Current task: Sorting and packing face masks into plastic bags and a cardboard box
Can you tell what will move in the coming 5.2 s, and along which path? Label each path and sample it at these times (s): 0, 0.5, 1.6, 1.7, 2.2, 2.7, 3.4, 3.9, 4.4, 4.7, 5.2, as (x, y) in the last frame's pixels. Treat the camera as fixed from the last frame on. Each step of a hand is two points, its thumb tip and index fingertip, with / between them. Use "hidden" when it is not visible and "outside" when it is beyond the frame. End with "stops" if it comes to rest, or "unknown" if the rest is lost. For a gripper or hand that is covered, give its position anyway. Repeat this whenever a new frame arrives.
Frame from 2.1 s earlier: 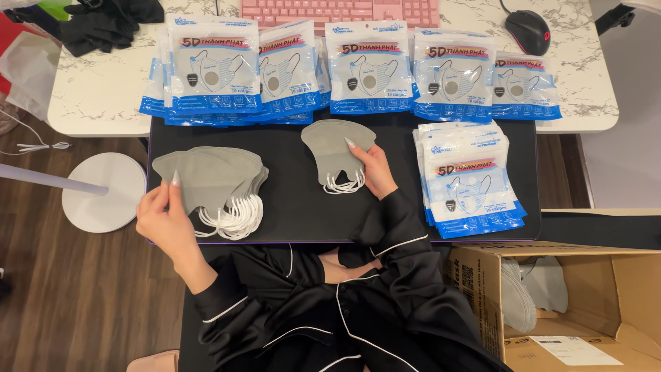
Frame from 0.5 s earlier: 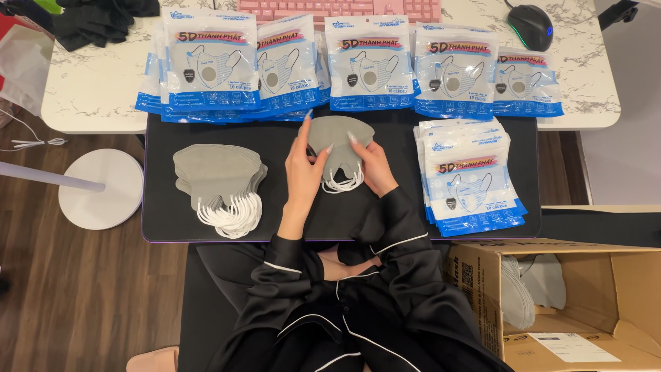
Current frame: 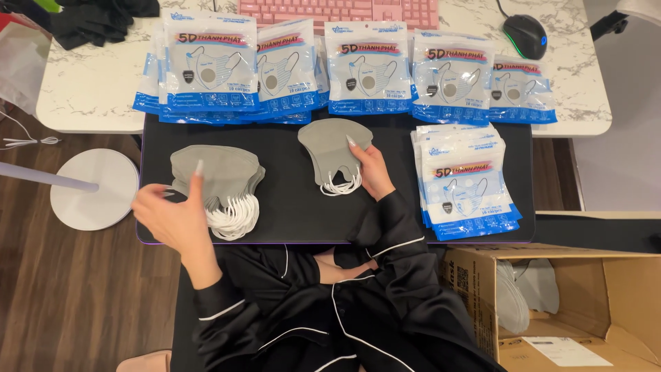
gray face mask: (214, 170) (205, 175) (331, 145) (332, 145) (332, 144) (331, 146) (330, 145) (330, 145) (334, 140) hidden hidden
gray face mask: hidden hidden (217, 171) (217, 171) (217, 171) (217, 171) (208, 175) (193, 180) (302, 181) (337, 148) (335, 148)
left hand: (203, 174)/(164, 190) (185, 187)/(183, 198) (316, 151)/(310, 136) (316, 149)/(311, 135) (323, 150)/(320, 136) (232, 161)/(207, 151) (188, 179)/(179, 191) (166, 178)/(166, 187) (279, 173)/(240, 135) (327, 151)/(307, 123) (321, 147)/(298, 119)
right hand: (350, 140)/(345, 135) (351, 141)/(346, 136) (351, 144)/(346, 138) (351, 142)/(345, 136) (364, 133)/(348, 132) (348, 140)/(343, 135) (347, 139)/(343, 135) (351, 142)/(344, 133) stops

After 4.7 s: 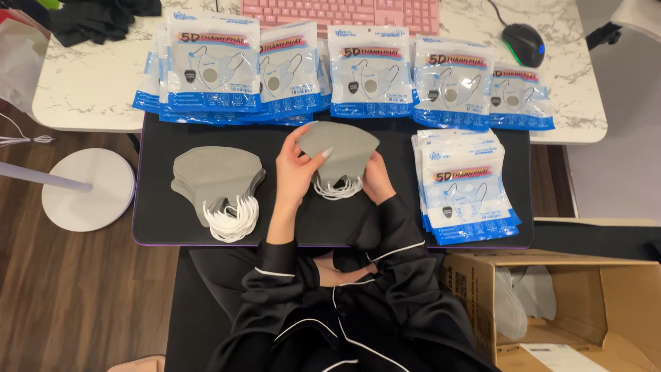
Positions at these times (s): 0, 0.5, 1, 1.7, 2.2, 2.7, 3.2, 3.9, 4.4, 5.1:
gray face mask: (217, 174) (217, 174) (217, 174) (214, 171) (198, 175) (187, 170) (333, 147) stops
gray face mask: hidden hidden hidden hidden hidden (228, 177) (228, 177) (228, 177) (228, 177) (205, 176)
left hand: (327, 152)/(307, 124) (320, 148)/(298, 120) (326, 155)/(302, 125) (202, 162)/(166, 171) (177, 171)/(177, 179) (166, 171)/(168, 169) (315, 143)/(307, 158) (315, 147)/(303, 161) (220, 155)/(199, 156) (171, 173)/(171, 190)

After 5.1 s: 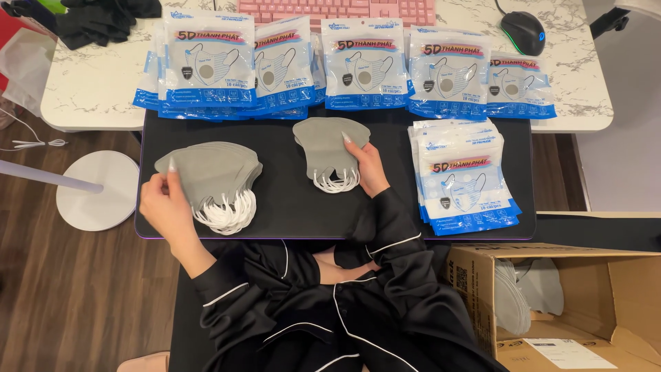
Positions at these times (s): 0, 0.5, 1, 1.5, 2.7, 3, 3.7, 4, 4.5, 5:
stack of gray face masks: (332, 147) (331, 147) (333, 155) (334, 147) (333, 149) (333, 148) (335, 150) (334, 150) (328, 157) (326, 166)
gray face mask: (203, 172) (187, 170) (326, 138) (336, 140) (331, 143) (332, 144) hidden hidden hidden hidden
gray face mask: hidden hidden (216, 169) (216, 169) (209, 178) (198, 178) (333, 145) (332, 145) (330, 154) (327, 164)
left hand: (173, 170)/(174, 187) (154, 167)/(163, 195) (300, 137)/(285, 119) (314, 142)/(296, 120) (177, 180)/(169, 184) (166, 171)/(167, 169) (312, 138)/(296, 119) (329, 144)/(287, 118) (303, 137)/(310, 127) (304, 142)/(314, 135)
right hand: (344, 136)/(341, 132) (345, 136)/(341, 132) (347, 141)/(344, 134) (345, 138)/(345, 132) (346, 138)/(343, 132) (347, 138)/(344, 132) (347, 144)/(345, 135) (352, 150)/(348, 142) (349, 150)/(338, 151) (347, 140)/(360, 131)

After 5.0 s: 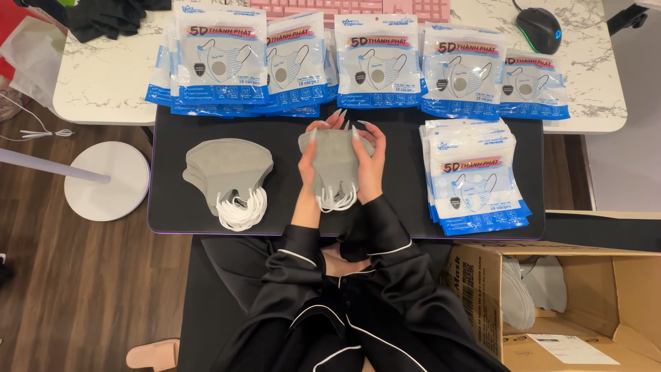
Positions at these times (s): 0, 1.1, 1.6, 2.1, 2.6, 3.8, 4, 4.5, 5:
stack of gray face masks: (335, 160) (350, 147) (403, 152) (504, 172) (402, 200) (395, 208) (400, 238) (372, 210) (367, 215)
blue and white plastic mask bag: (477, 181) (477, 181) (477, 181) (449, 181) (364, 173) (336, 151) (340, 153) (349, 134) (347, 142)
left hand: (313, 136)/(323, 129) (345, 136)/(328, 124) (343, 125)/(361, 117) (429, 160)/(411, 165) (322, 145)/(310, 118) (322, 162)/(330, 150) (326, 161)/(326, 143) (340, 156)/(321, 133) (343, 154)/(327, 141)
right hand: (356, 135)/(369, 125) (364, 149)/(367, 138) (414, 162)/(419, 151) (510, 187)/(514, 181) (409, 204)/(416, 182) (407, 217)/(392, 205) (417, 244)/(401, 226) (378, 223)/(374, 208) (368, 228)/(365, 220)

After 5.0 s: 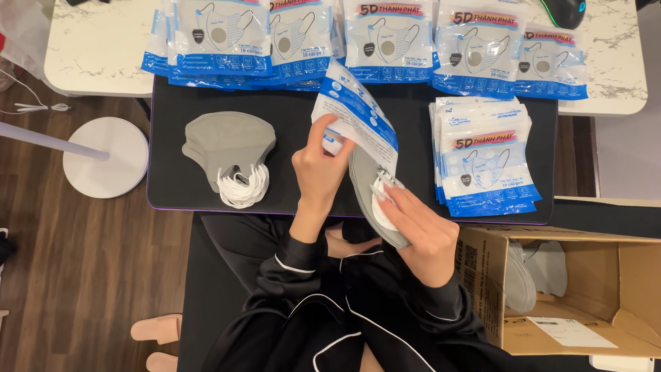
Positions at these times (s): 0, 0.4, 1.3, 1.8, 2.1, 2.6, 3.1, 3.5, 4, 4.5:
stack of gray face masks: (376, 196) (380, 186) (372, 185) (370, 182) (369, 179) (367, 175) hidden hidden hidden hidden
blue and white plastic mask bag: (356, 119) (354, 116) (346, 150) (367, 168) (361, 173) (366, 176) (369, 174) (371, 167) (362, 199) (373, 226)
left hand: (350, 133)/(334, 118) (351, 149)/(350, 130) (363, 172)/(369, 152) (360, 185)/(373, 165) (364, 185)/(376, 165) (346, 166)/(354, 146) (366, 172)/(377, 154) (351, 161)/(321, 112) (365, 187)/(348, 196) (373, 206)/(352, 219)
right hand: (376, 210)/(373, 201) (390, 191)/(381, 180) (384, 200)/(373, 171) (377, 200)/(373, 188) (392, 201)/(380, 199) (405, 194)/(407, 182) (379, 179)/(383, 148) (398, 179)/(393, 162) (377, 205)/(382, 191) (378, 222)/(398, 234)

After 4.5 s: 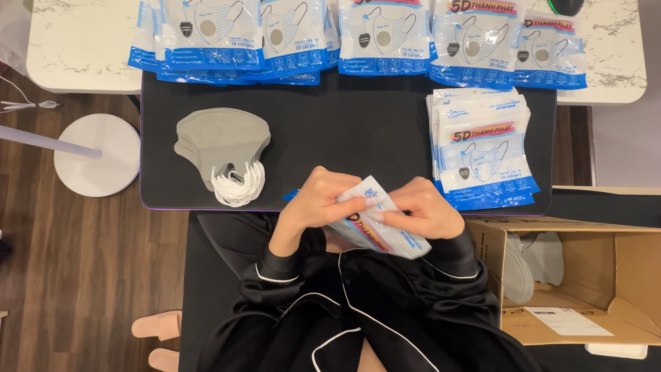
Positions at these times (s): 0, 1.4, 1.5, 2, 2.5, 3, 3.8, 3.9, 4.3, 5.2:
blue and white plastic mask bag: (374, 220) outside (629, 37) (549, 47) stops
gray face mask: (223, 135) (223, 135) (223, 135) (223, 135) (223, 135) (210, 137) (338, 144) (343, 137) (352, 109) (353, 114)
gray face mask: hidden hidden hidden hidden hidden hidden (226, 135) (226, 135) (226, 135) (201, 145)
left hand: (373, 200)/(351, 214) (243, 168)/(250, 150) (225, 171)/(228, 157) (201, 161)/(165, 154) (194, 138)/(161, 140) (171, 132)/(170, 126) (305, 142)/(299, 124) (312, 142)/(288, 119) (221, 146)/(189, 142) (177, 150)/(180, 163)
right hand: (378, 216)/(398, 228) outside (653, 64)/outside (569, 60)/(619, 46) (509, 94)/(551, 53) (396, 222)/(391, 164) (356, 142)/(348, 130) (359, 131)/(352, 123) (362, 106)/(360, 98) (358, 107)/(357, 103)

